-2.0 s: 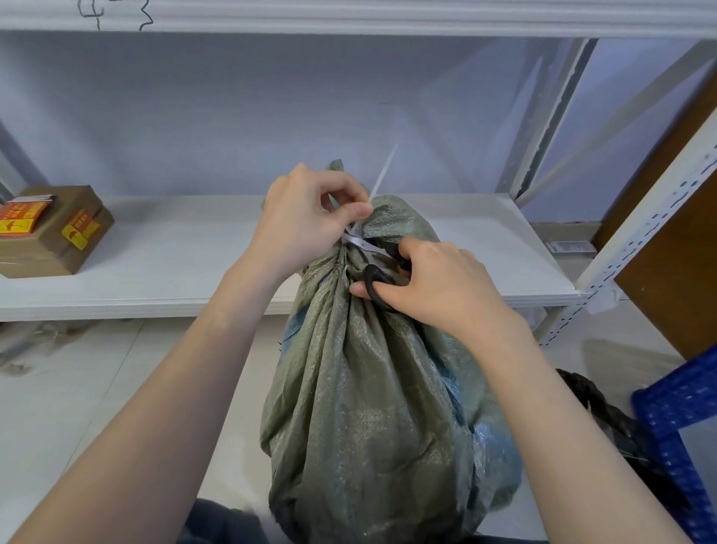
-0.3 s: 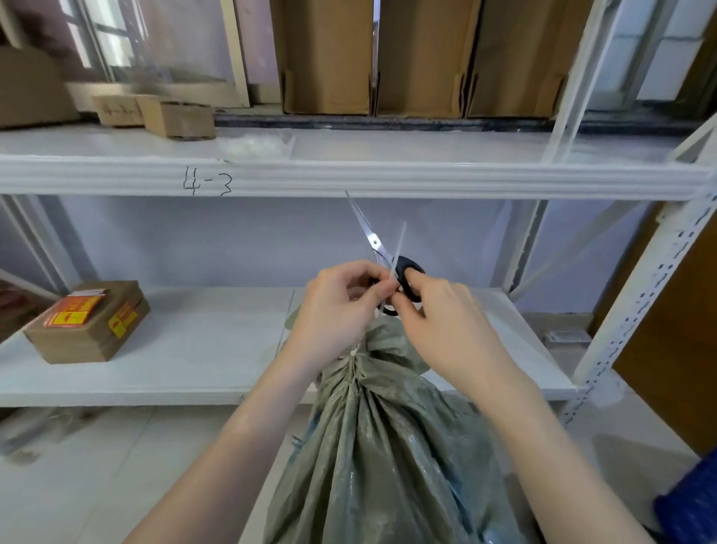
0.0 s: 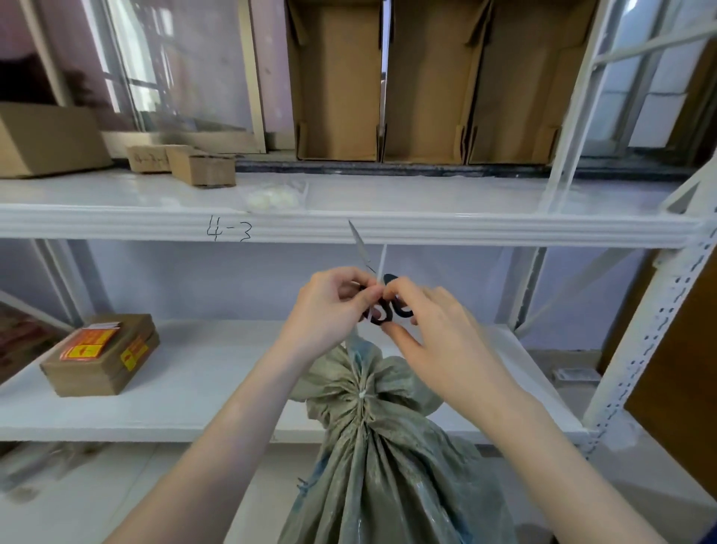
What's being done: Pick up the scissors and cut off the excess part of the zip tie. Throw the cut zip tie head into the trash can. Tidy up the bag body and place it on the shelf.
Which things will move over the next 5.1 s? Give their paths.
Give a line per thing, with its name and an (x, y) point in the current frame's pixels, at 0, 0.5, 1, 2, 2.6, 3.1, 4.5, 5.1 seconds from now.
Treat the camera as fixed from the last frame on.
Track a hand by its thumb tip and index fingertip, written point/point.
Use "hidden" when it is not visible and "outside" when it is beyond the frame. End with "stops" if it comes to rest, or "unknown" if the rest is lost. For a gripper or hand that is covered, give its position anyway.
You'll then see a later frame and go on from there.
black-handled scissors: (379, 286) (386, 230) (369, 199) (365, 204) stops
white zip tie tail: (382, 267) (354, 204) (330, 151) (365, 218) (563, 343) (642, 496) hidden hidden
left hand: (381, 285)/(385, 295) (362, 206)/(363, 220) (331, 177)/(335, 183) (361, 220)/(373, 222) (471, 340)/(476, 322) (592, 501)/(596, 451) (535, 450)/(551, 395) (368, 415)/(353, 352)
right hand: (379, 314)/(380, 289) (374, 251)/(369, 237) (369, 199)/(366, 201) (374, 195)/(373, 183) (531, 333)/(535, 344) (681, 504)/(679, 516) (577, 445)/(580, 408) (377, 412)/(396, 367)

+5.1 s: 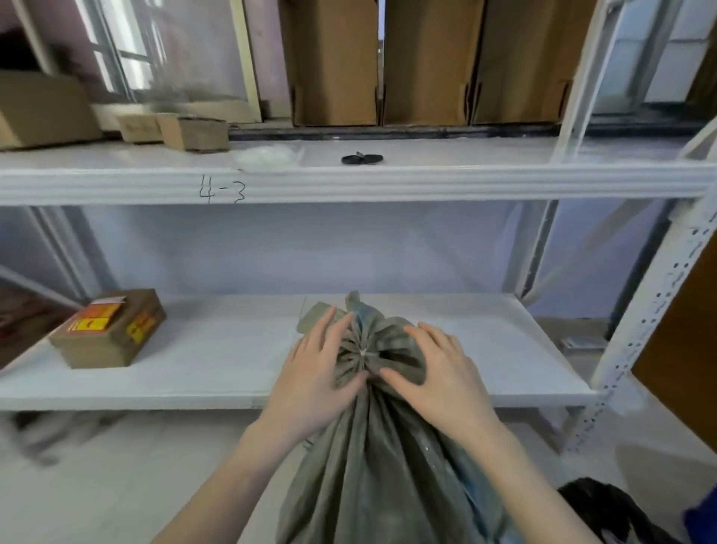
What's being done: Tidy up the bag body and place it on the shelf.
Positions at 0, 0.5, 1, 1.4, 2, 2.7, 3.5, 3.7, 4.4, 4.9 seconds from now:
green woven sack: (387, 466) (375, 465) (396, 482) (402, 489) (420, 469) (396, 346) (369, 342) (371, 333) (372, 307) (371, 289)
left hand: (370, 368)/(354, 309) (361, 383)/(332, 358) (396, 423)/(391, 379) (414, 434)/(379, 374) (420, 381)/(399, 361) (380, 187)/(390, 194) (312, 231)/(315, 241) (323, 230)/(328, 239) (384, 423)/(364, 331) (366, 368)/(356, 296)
right hand: (379, 366)/(398, 322) (356, 378)/(390, 353) (357, 375)/(383, 369) (379, 366)/(396, 359) (413, 324)/(411, 301) (404, 358)/(437, 261) (363, 407)/(365, 333) (360, 394)/(371, 322) (406, 331)/(415, 276) (402, 373)/(405, 332)

